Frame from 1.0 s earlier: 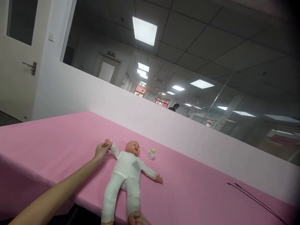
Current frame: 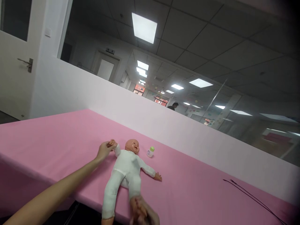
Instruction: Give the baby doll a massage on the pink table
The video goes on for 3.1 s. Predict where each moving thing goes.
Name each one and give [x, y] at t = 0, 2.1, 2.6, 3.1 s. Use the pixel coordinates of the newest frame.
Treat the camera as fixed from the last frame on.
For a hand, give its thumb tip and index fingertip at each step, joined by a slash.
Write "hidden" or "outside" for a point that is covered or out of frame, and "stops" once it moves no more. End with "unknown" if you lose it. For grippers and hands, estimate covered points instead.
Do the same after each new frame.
left hand: [116, 145]/[113, 148] [128, 159]/[127, 159] [104, 144]/[101, 140] [120, 142]/[119, 136]
right hand: [136, 210]/[134, 196] [134, 175]/[133, 169] unknown

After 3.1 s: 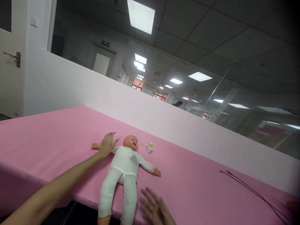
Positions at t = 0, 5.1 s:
left hand: [117, 138]/[116, 133] [147, 136]/[152, 141]
right hand: [154, 195]/[143, 189] [152, 148]/[152, 141]

